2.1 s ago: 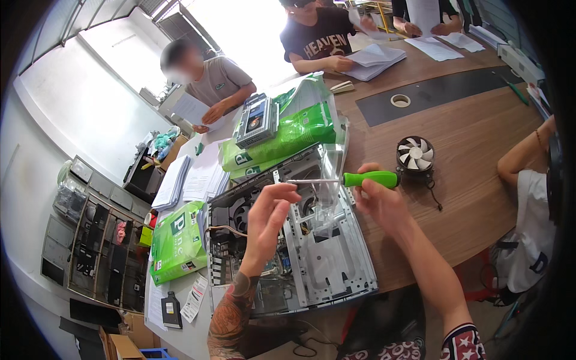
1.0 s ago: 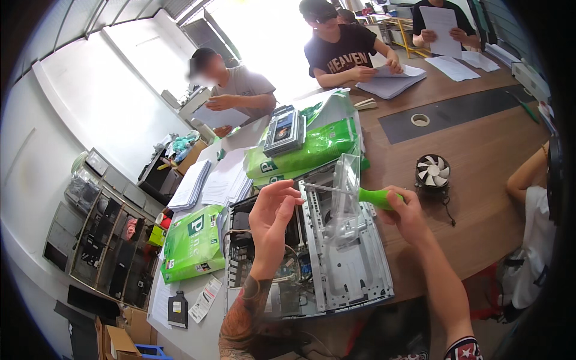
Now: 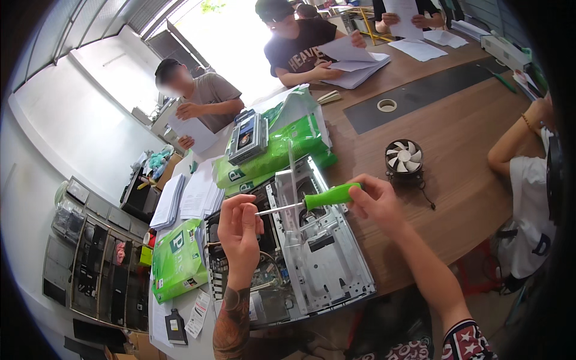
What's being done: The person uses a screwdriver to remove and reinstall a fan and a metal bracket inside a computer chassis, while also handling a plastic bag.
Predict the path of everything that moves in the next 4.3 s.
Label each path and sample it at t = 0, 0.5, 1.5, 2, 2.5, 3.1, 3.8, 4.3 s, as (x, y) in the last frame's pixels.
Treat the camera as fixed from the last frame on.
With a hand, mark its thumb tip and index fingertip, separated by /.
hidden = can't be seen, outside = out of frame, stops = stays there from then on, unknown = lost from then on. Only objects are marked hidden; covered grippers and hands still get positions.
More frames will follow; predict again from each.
green-handled screwdriver: (311, 202) (311, 204) (303, 206) (310, 193) (307, 199) (309, 205) (470, 166) (467, 165)
clear plastic blister packaging: (292, 203) (290, 207) (273, 209) (289, 195) (291, 202) (315, 193) (474, 177) (470, 173)
left hand: (252, 206)/(251, 198) (251, 207)/(248, 199) (242, 208)/(241, 208) (254, 202)/(258, 196) (279, 221)/(270, 189) (296, 225)/(282, 187) (274, 217)/(278, 199) (287, 218)/(291, 210)
right hand: (350, 193)/(342, 188) (350, 197)/(344, 188) (341, 186)/(335, 210) (351, 179)/(344, 191) (350, 193)/(341, 186) (352, 199)/(343, 184) (478, 143)/(463, 138) (476, 140)/(461, 137)

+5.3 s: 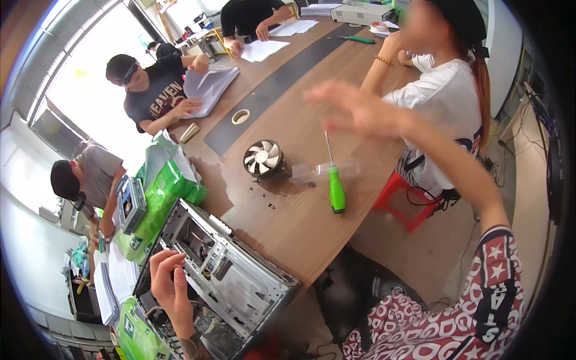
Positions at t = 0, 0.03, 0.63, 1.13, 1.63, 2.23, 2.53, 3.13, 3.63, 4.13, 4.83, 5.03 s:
green-handled screwdriver: (334, 177) (334, 177) (334, 177) (334, 177) (330, 187) (299, 145) (289, 143) (290, 141) (286, 143) (326, 175) (330, 181) (320, 187)
clear plastic blister packaging: (326, 171) (326, 171) (326, 171) (327, 175) (328, 178) (297, 150) (292, 143) (292, 140) (289, 146) (332, 172) (332, 160) (324, 153)
round CPU cooler fan with white blades: (264, 159) (264, 159) (264, 159) (221, 174) (215, 180) stops
left hand: (180, 266)/(183, 259) (181, 267)/(184, 259) (191, 264)/(192, 258) (198, 260)/(201, 256) (204, 254)/(203, 252) (203, 255)/(203, 253) (206, 257)/(206, 255) (210, 258)/(209, 256) (213, 260)/(210, 258) (211, 260)/(210, 260) (218, 259)/(217, 257) (218, 259)/(216, 257)
right hand: (324, 133)/(308, 97) (330, 150)/(314, 113) (323, 165)/(315, 142) (231, 188)/(229, 164) (355, 212)/(339, 211) (309, 113)/(292, 113) (293, 113)/(278, 115) (291, 103)/(282, 111) (278, 107)/(281, 104) (356, 152)/(349, 119) (337, 193)/(329, 183) (330, 181)/(323, 173)

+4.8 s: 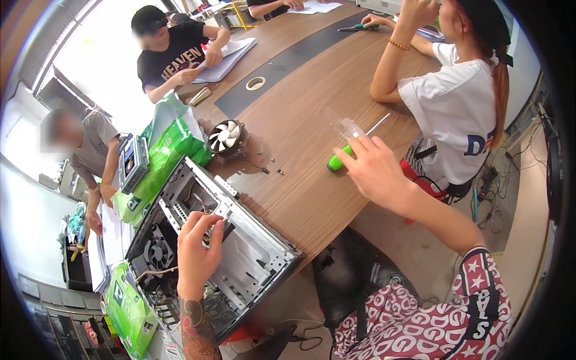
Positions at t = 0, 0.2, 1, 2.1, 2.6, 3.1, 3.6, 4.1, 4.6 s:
green-handled screwdriver: (346, 153) (334, 159) (297, 120) (183, 189) (195, 197) (192, 198) (192, 199) (193, 203) (189, 210)
clear plastic blister packaging: (349, 131) (340, 125) (296, 133) (189, 197) (199, 205) (197, 204) (198, 206) (198, 211) (193, 217)
left hand: (218, 224)/(218, 221) (218, 223)/(217, 222) (222, 224)/(221, 220) (170, 212)/(171, 211) (167, 213)/(168, 214) (169, 212)/(170, 213) (166, 213)/(167, 215) (166, 214)/(167, 216) (122, 255)/(125, 257)
right hand: (351, 167)/(344, 155) (343, 155)/(338, 146) (299, 108)/(301, 98) (177, 175)/(148, 156) (188, 178)/(162, 167) (183, 171)/(158, 160) (185, 171)/(163, 162) (185, 164)/(164, 162) (180, 173)/(173, 169)

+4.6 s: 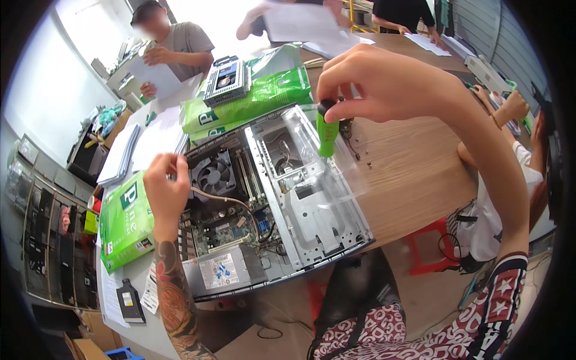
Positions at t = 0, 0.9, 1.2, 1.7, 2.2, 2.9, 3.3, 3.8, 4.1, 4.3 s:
green-handled screwdriver: (326, 148) (397, 178) (416, 179) (419, 156) (288, 134) (305, 165) (319, 176) (312, 186) (317, 196) (315, 193)
clear plastic blister packaging: (326, 155) (408, 185) (414, 179) (420, 157) (285, 127) (315, 152) (328, 161) (329, 170) (323, 179) (321, 182)
left hand: (180, 157)/(181, 161) (270, 209)/(272, 173) (289, 194)/(293, 175) (287, 161)/(290, 158) (294, 168)/(275, 143) (294, 191)/(272, 142) (302, 193)/(292, 145) (314, 194)/(301, 142) (308, 204)/(294, 172) (302, 203)/(289, 176)
right hand: (340, 113)/(328, 106) (414, 165)/(414, 143) (416, 170)/(421, 150) (407, 172)/(408, 153) (297, 150)/(308, 130) (310, 157)/(314, 145) (304, 160)/(320, 150) (311, 174)/(312, 159) (311, 192)/(314, 179) (315, 192)/(315, 178)

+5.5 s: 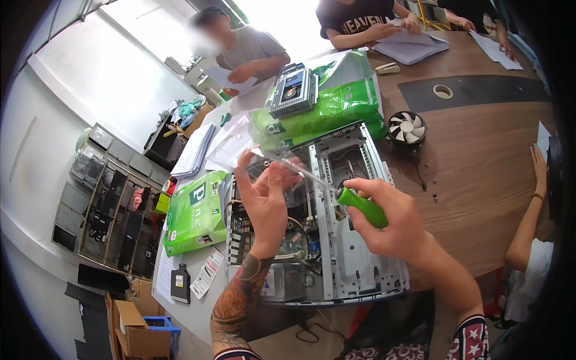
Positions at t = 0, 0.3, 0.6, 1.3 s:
green-handled screwdriver: (345, 195) (345, 196) (348, 197) (432, 251)
clear plastic blister packaging: (275, 148) (272, 149) (284, 146) (354, 244)
left hand: (274, 165)/(255, 148) (289, 168)/(265, 148) (292, 170)/(268, 146) (342, 229)/(341, 215)
right hand: (351, 213)/(351, 186) (351, 213)/(348, 187) (355, 211)/(354, 185) (430, 248)/(454, 190)

